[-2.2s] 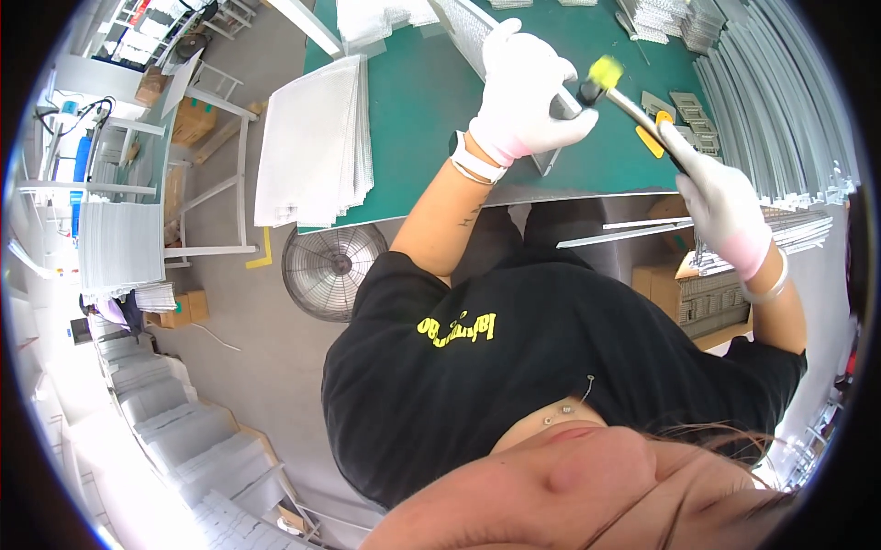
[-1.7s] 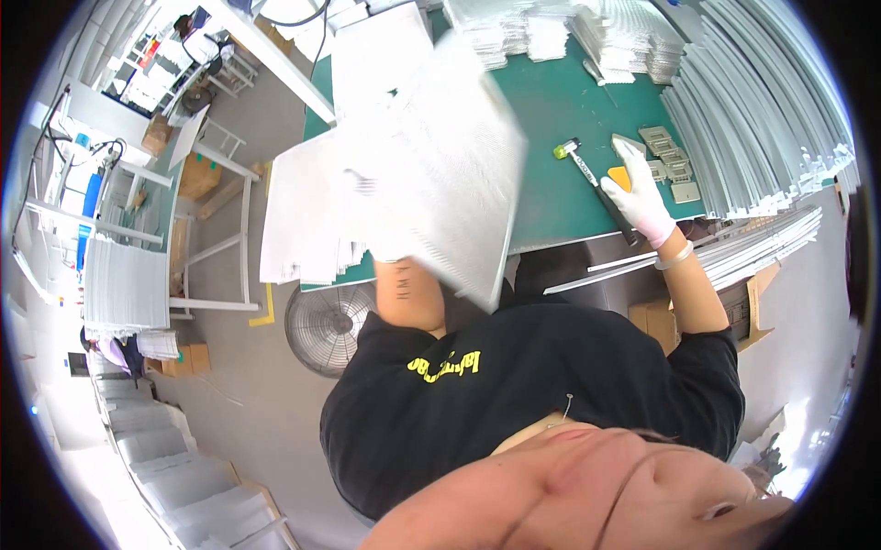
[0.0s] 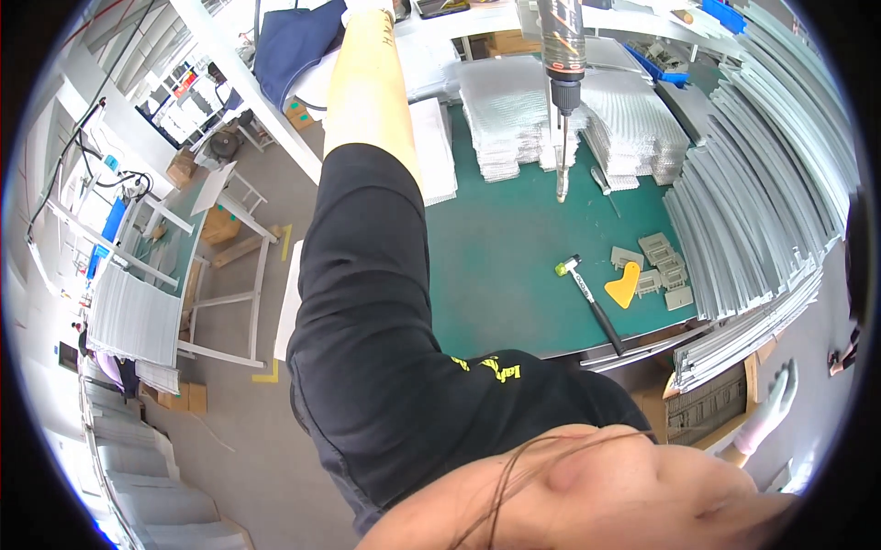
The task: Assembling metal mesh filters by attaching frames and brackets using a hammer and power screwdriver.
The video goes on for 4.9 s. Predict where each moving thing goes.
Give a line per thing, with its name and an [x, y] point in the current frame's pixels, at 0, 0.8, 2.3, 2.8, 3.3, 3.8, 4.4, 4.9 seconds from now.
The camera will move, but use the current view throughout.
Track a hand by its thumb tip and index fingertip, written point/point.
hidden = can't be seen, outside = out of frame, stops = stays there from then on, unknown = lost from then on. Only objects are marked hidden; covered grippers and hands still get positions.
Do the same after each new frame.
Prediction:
black water bottle with pink spout: hidden [447, 323] [464, 392] [480, 382] [474, 374] [480, 380] stops
left hand: outside [472, 342]/[431, 297] [467, 401]/[444, 352] [442, 414]/[445, 370] [447, 411]/[444, 378] [438, 423]/[440, 374] [433, 441]/[439, 375] [449, 440]/[453, 372]
right hand: [792, 354]/[792, 333] [476, 331]/[473, 314] [497, 279]/[482, 271] [502, 306]/[487, 293] [505, 317]/[489, 309] stops

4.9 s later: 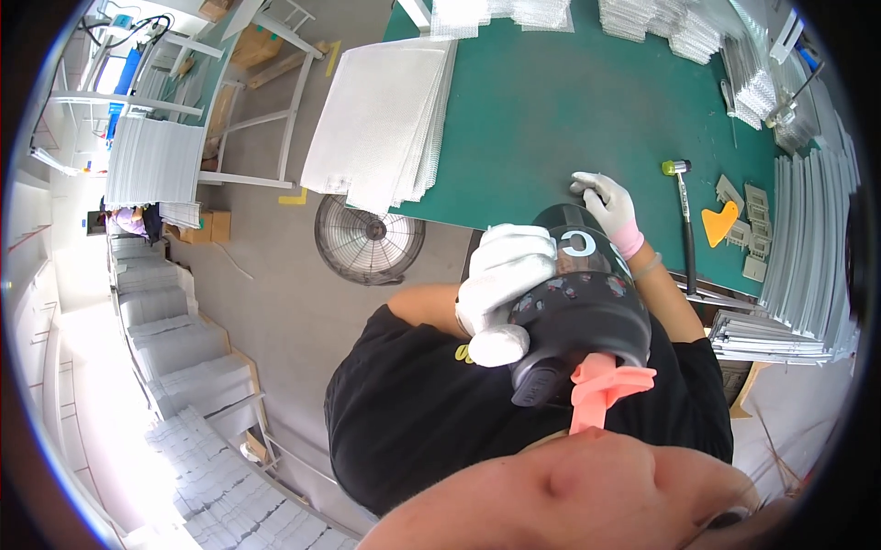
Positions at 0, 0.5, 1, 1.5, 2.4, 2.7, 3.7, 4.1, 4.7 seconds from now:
left hand: [513, 357]/[546, 265] [516, 360]/[546, 267] [508, 372]/[530, 275] [531, 331]/[534, 274] [519, 355]/[542, 264] [517, 357]/[542, 262] [516, 354]/[542, 264] stops

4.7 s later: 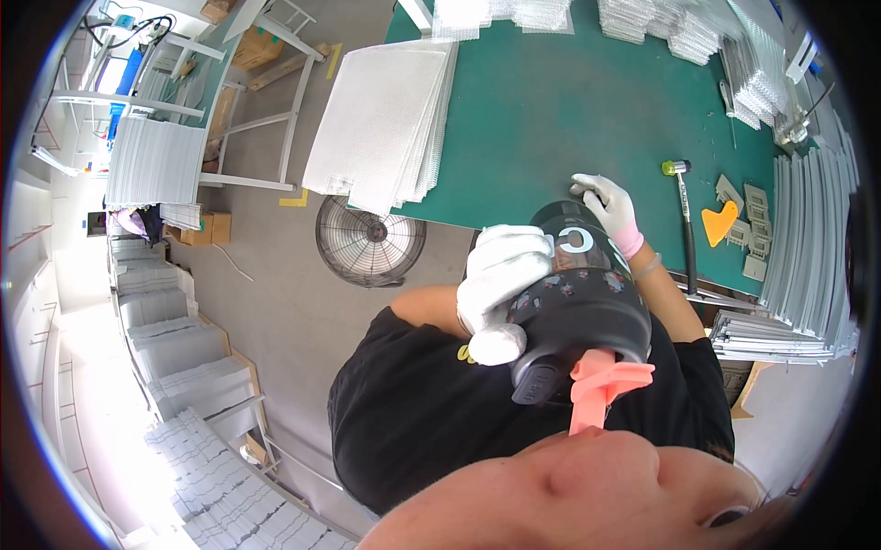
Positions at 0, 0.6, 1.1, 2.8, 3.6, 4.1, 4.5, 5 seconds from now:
notched metal mesh sheet: [372, 122] [372, 122] [372, 122] [372, 122] [372, 122] [370, 121] [354, 108] [505, 152]
left hand: [516, 351]/[540, 260] [509, 358]/[536, 269] [548, 287]/[546, 210] unknown
right hand: [589, 194]/[576, 178] [593, 161]/[564, 133] [511, 285]/[482, 248] [617, 208]/[618, 193] [616, 209]/[616, 193] unknown

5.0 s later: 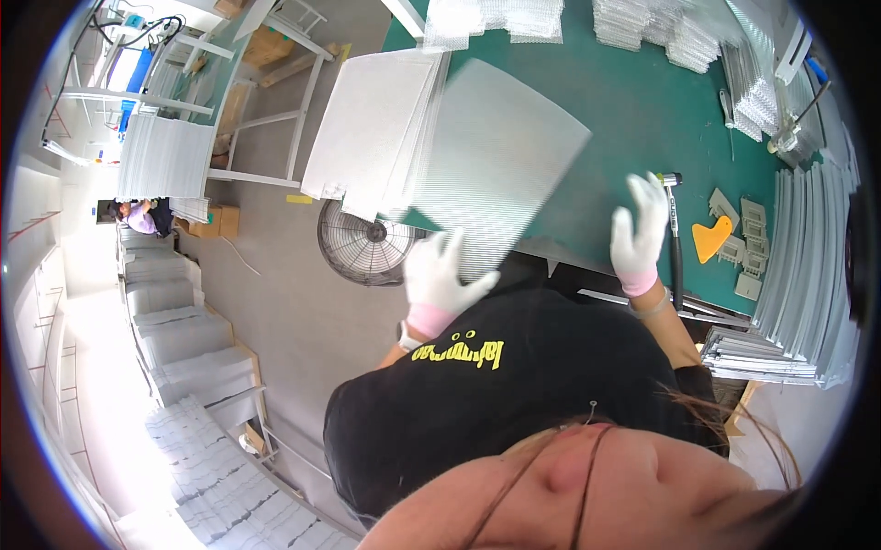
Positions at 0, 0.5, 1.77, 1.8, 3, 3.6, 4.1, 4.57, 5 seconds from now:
notched metal mesh sheet: [493, 162] [562, 164] [558, 155] [558, 155] hidden hidden hidden hidden hidden
notched metal mesh sheet: [493, 16] [493, 16] [557, 141] [557, 142] [556, 148] [563, 135] stops
notched metal mesh sheet: hidden hidden hidden hidden hidden [638, 25] [639, 16] [521, 29] [547, 111]
left hand: [488, 276]/[461, 232] [453, 43]/[423, 31] [502, 192]/[479, 151] [502, 193]/[484, 152] [502, 194]/[494, 158] [512, 189]/[486, 138] [529, 167]/[531, 135] [553, 126]/[564, 95] [496, 171]/[464, 129]
right hand: [618, 211]/[622, 180] [602, 197]/[593, 168] [613, 212]/[647, 166] [611, 213]/[644, 167] [608, 209]/[626, 180] outside outside [571, 146]/[599, 92] [617, 204]/[657, 148]

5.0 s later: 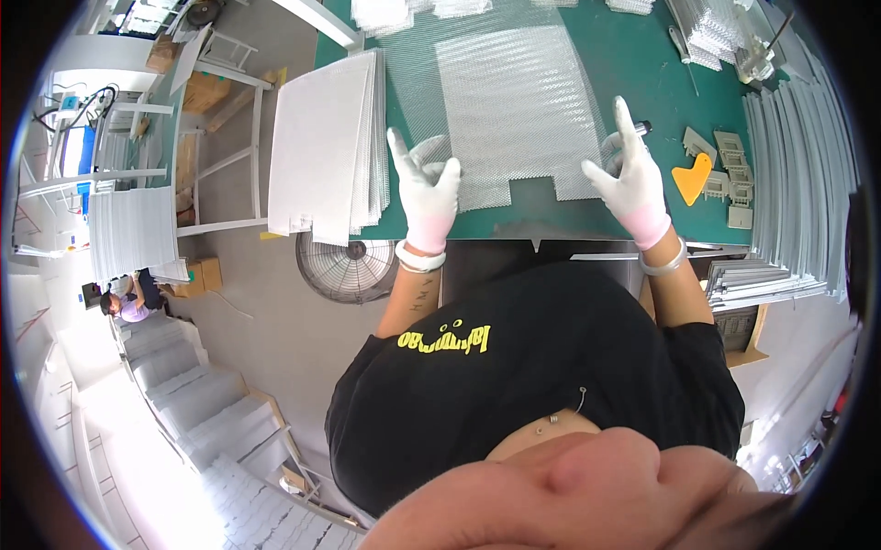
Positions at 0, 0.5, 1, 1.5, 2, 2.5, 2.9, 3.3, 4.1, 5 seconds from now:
notched metal mesh sheet: [496, 89] [520, 113] [515, 114] stops
left hand: [457, 164]/[414, 129] [497, 172]/[462, 131] [496, 174]/[462, 136] [497, 175]/[461, 139] [497, 173]/[463, 141] [501, 170]/[468, 138] stops
right hand: [590, 167]/[618, 102] [590, 177]/[596, 146] [584, 177]/[591, 147] [602, 176]/[607, 160] outside outside outside outside outside outside

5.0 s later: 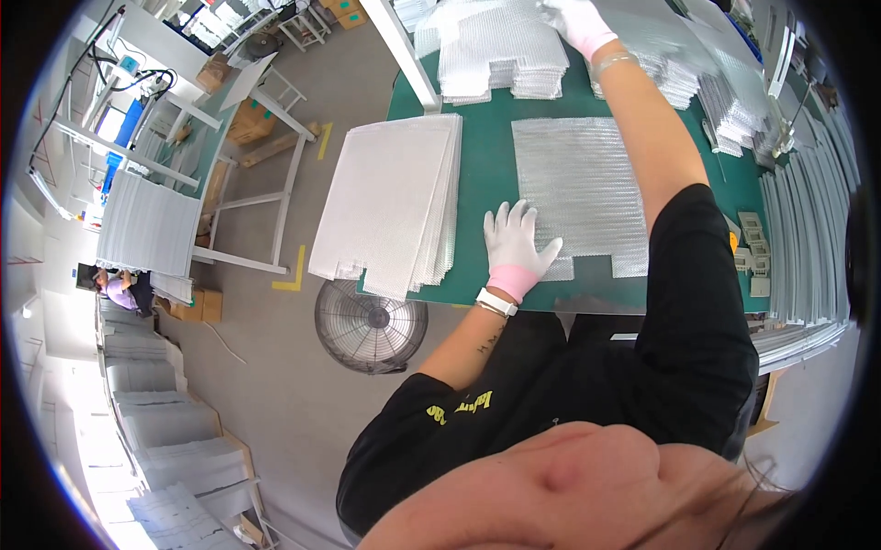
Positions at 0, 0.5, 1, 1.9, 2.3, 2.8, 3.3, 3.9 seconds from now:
notched metal mesh sheet: [489, 27] [559, 172] [579, 183] [576, 190] [585, 191] [585, 191] [585, 191] hidden
notched metal mesh sheet: hidden hidden hidden hidden hidden [731, 89] [553, 133] [574, 181]
left hand: [544, 241]/[519, 212] [525, 229]/[501, 196] [536, 246]/[492, 209] [535, 241]/[496, 203] [532, 241]/[524, 205] [528, 254]/[509, 212] [593, 247]/[575, 206] [543, 245]/[511, 198]
right hand: [524, 6]/outside [658, 193]/[649, 149] [638, 248]/[638, 224] [625, 246]/[630, 221] [724, 114]/[738, 105] [758, 67]/[778, 74] [591, 264]/[627, 205] [633, 247]/[645, 205]

